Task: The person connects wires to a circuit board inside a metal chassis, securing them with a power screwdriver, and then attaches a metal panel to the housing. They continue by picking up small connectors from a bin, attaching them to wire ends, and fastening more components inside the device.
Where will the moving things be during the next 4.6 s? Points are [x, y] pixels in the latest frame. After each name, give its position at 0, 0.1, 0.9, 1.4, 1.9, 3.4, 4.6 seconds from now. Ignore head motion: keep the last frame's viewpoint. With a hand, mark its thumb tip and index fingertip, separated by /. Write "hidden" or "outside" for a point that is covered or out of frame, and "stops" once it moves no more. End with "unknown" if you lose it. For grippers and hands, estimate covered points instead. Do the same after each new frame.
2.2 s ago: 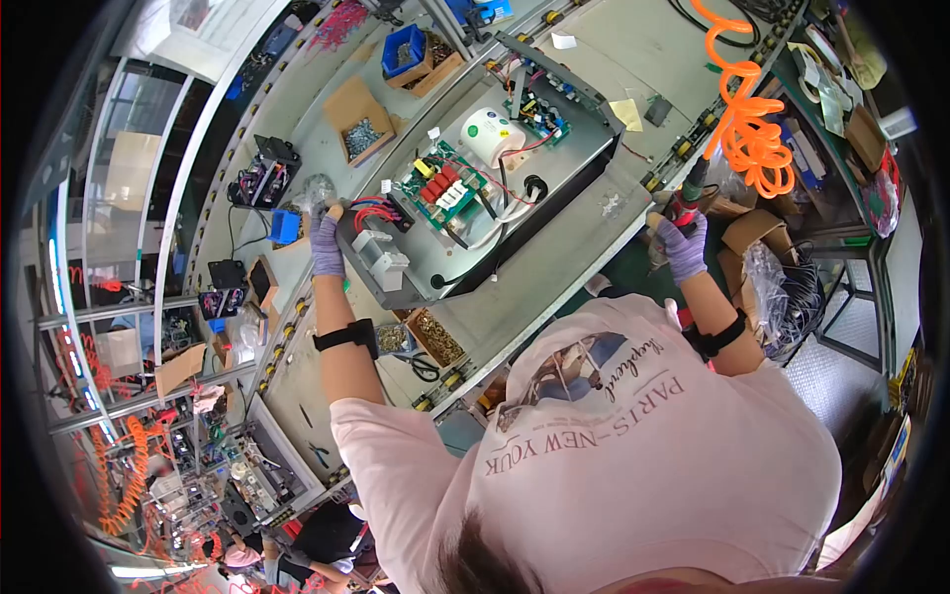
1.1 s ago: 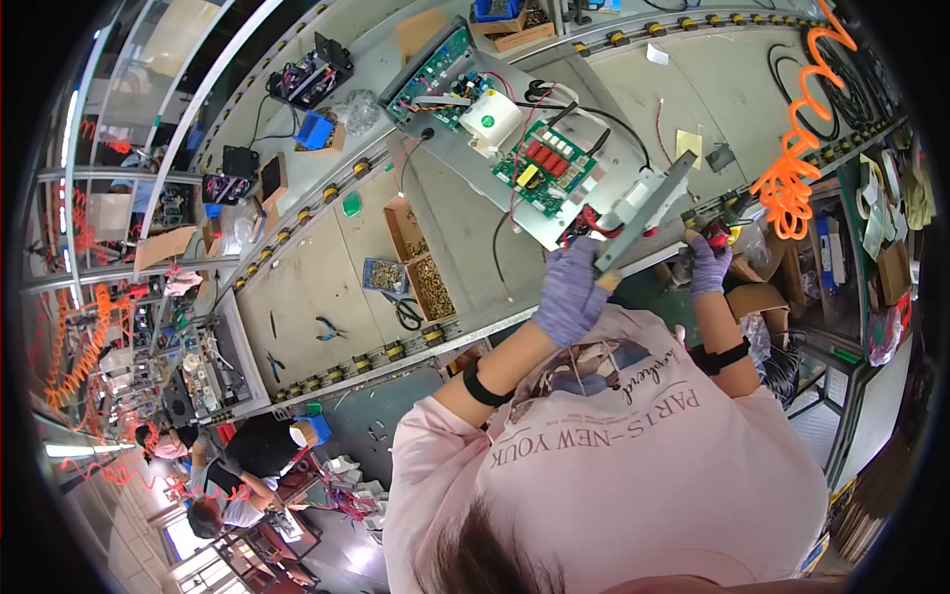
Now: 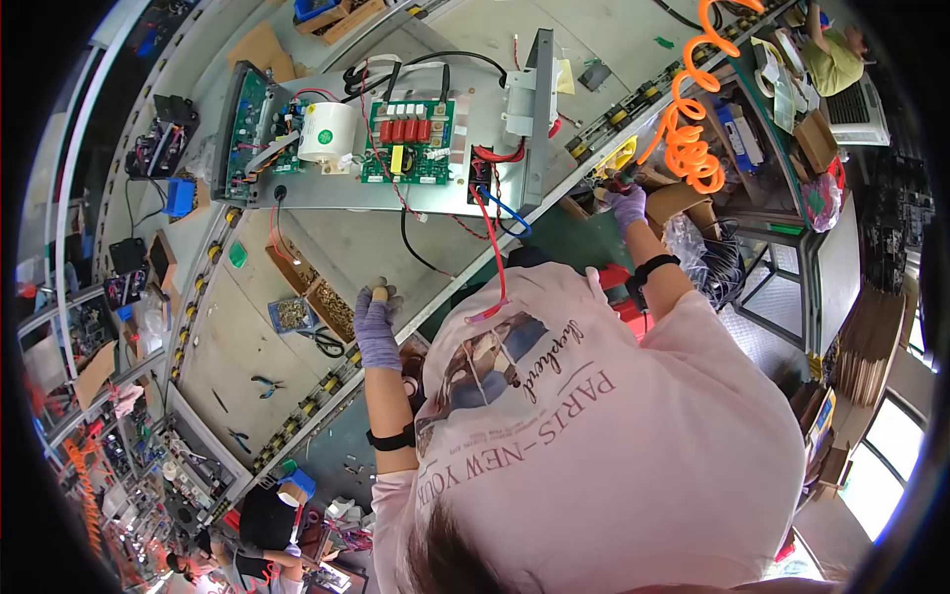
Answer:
red and black wire with white connector: [278, 223] [278, 223] [278, 223] [297, 224] [258, 249] [289, 165] hidden
left hand: [379, 287]/[379, 280] [379, 286]/[379, 280] [326, 282]/[292, 286] [318, 252]/[314, 238] [287, 295]/[269, 281] [286, 164]/[291, 156] [267, 184]/[263, 184]
right hand: [597, 190]/[611, 180] [595, 188]/[607, 179] [569, 220]/[583, 209] [292, 263]/[305, 242] [267, 172]/[261, 142] [284, 155]/[287, 136] [273, 119]/[280, 106]

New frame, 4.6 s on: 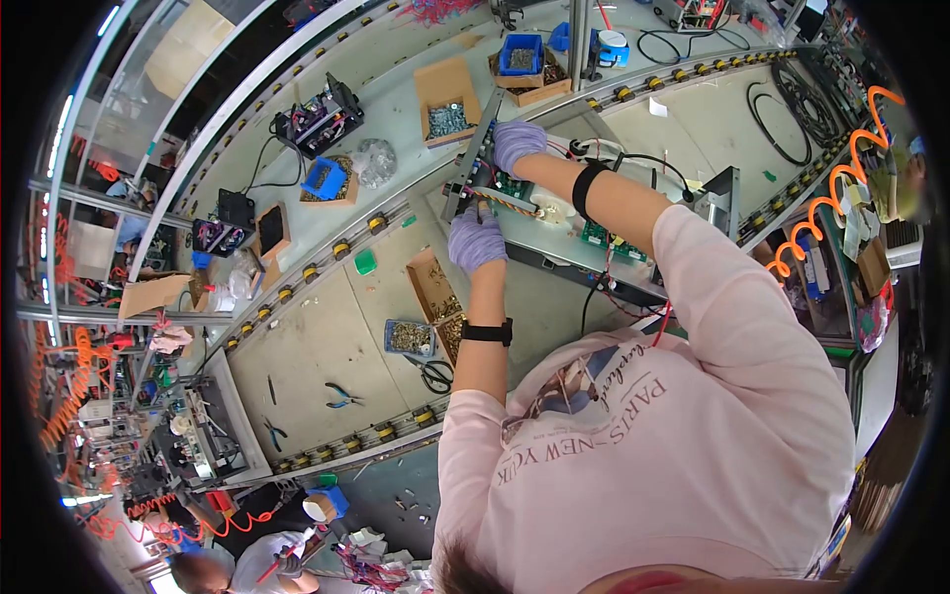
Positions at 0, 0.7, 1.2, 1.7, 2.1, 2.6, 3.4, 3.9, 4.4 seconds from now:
left hand: [484, 204]/[472, 203] [474, 205]/[463, 212] [475, 206]/[463, 213] [474, 205]/[466, 211] [468, 215]/[438, 226] [480, 214]/[441, 208] stops

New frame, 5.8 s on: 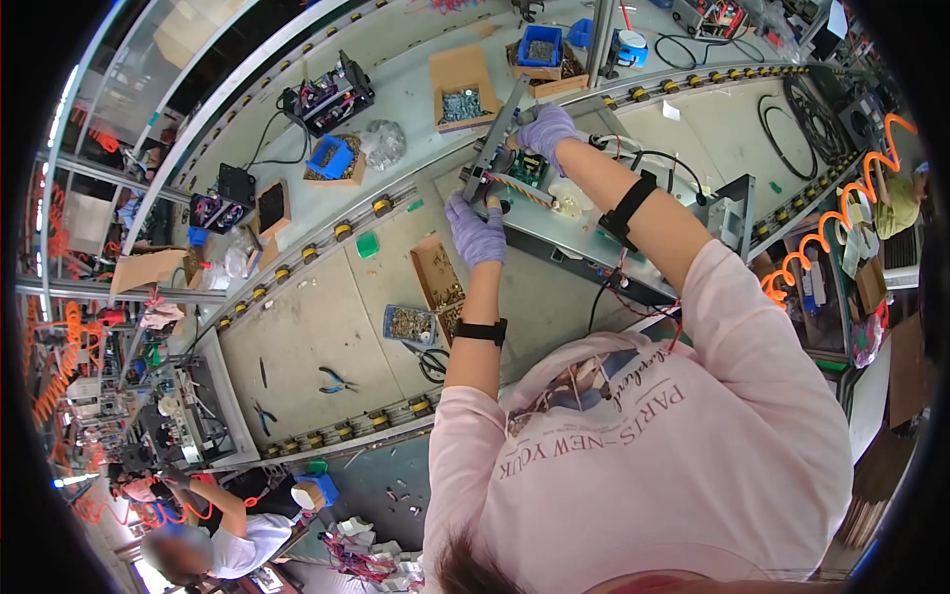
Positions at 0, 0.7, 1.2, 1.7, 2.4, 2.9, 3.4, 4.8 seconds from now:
left hand: [496, 201]/[453, 193] [498, 201]/[455, 193] [536, 190]/[501, 188] [507, 231]/[490, 226] [650, 237]/[645, 226] [638, 252]/[638, 260] [653, 268]/[639, 248] [646, 266]/[633, 259]
right hand: [515, 141]/[522, 129] [509, 132]/[514, 119] [547, 17]/[550, 12] [670, 208]/[660, 193] [667, 245]/[653, 228] [665, 253]/[658, 242] [670, 245]/[662, 238] [657, 249]/[659, 239]

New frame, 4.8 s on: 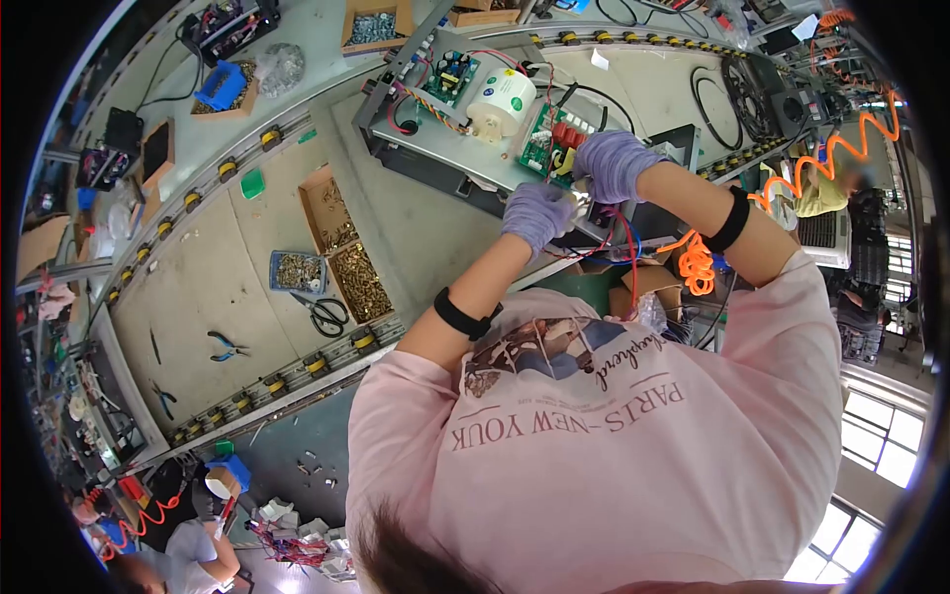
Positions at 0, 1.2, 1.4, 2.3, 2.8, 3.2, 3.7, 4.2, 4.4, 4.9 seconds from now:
thin twisted red wire: hidden [503, 112] [505, 115] [516, 127] [521, 121] [520, 120] [522, 116] [524, 119] [525, 117] [557, 114]
left hand: [573, 203]/[556, 196] [488, 128]/[483, 122] [422, 88]/[431, 94] [514, 159]/[522, 170] [511, 157]/[526, 171] [515, 160]/[525, 167] [515, 158]/[527, 166] [517, 161]/[523, 164] [517, 160]/[523, 164] [539, 159]/[524, 149]
right hand: [591, 185]/[593, 175] [539, 146]/[535, 140] [539, 147]/[534, 139] [549, 157]/[547, 151] [549, 156]/[551, 151] [547, 154]/[557, 150] [547, 161]/[556, 154] [547, 164]/[549, 151] [543, 165]/[546, 152] [565, 82]/[562, 64]

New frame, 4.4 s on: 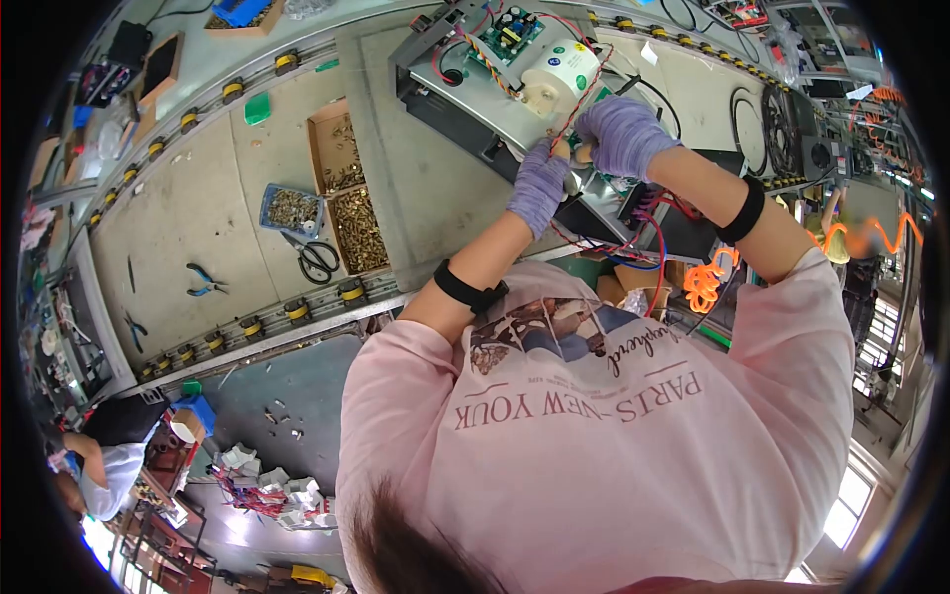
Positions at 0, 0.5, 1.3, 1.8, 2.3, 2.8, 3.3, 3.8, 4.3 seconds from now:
thin twisted red wire: [580, 97] [620, 106] [597, 55] [661, 55] hidden hidden hidden hidden hidden
black sleeved wire with red tip: [546, 226] [546, 226] [546, 226] [546, 226] [534, 218] [475, 226] [510, 234] [485, 204] [485, 204]
left hand: [563, 140]/[565, 144] [596, 149]/[580, 133] [608, 115]/[608, 106] [563, 129]/[554, 106] [544, 224]/[537, 213] [430, 281]/[416, 268] [457, 300]/[456, 280] [384, 205]/[368, 184] [458, 130]/[461, 107]
right hand: [593, 154]/[598, 140] [634, 74]/[633, 54] [612, 52]/[613, 37] [665, 2]/[663, 11] [707, 65]/[711, 30] [551, 263]/[542, 211] [564, 238]/[560, 220] [665, 218]/[688, 178] [710, 196]/[739, 175]

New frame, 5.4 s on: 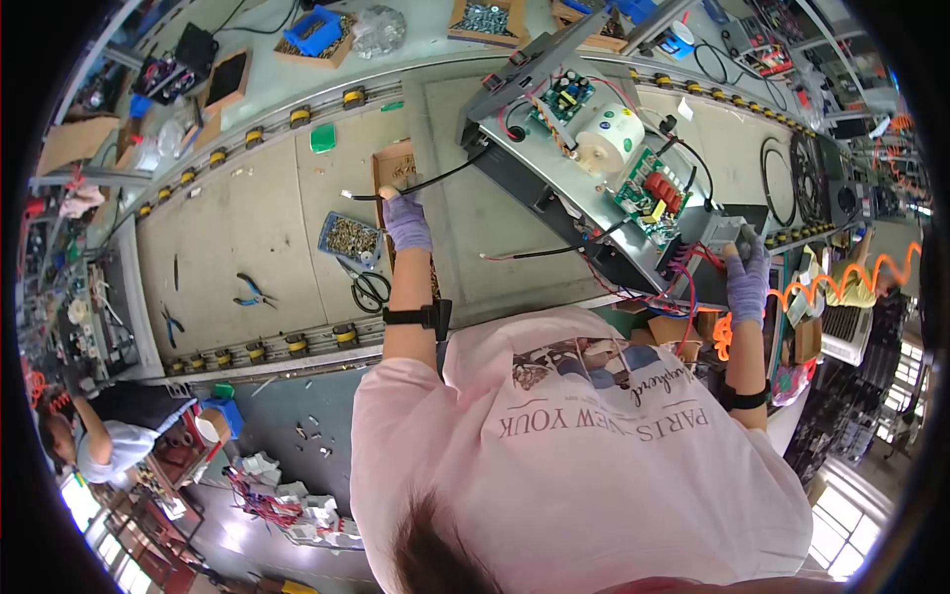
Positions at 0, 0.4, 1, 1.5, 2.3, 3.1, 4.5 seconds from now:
black cable with white connector: [427, 183] [503, 180] [496, 171] hidden hidden hidden hidden
left hand: [382, 183]/[399, 176] [478, 178]/[473, 161] [493, 168]/[495, 155] [509, 155]/[509, 145] [511, 150]/[510, 137] [516, 143]/[515, 127] [510, 163]/[498, 143]
right hand: [728, 250]/[745, 228] [636, 244]/[643, 196] [514, 126]/[526, 116] [528, 131]/[540, 122] [530, 133]/[541, 123] [530, 125]/[546, 122] [533, 131]/[536, 114]

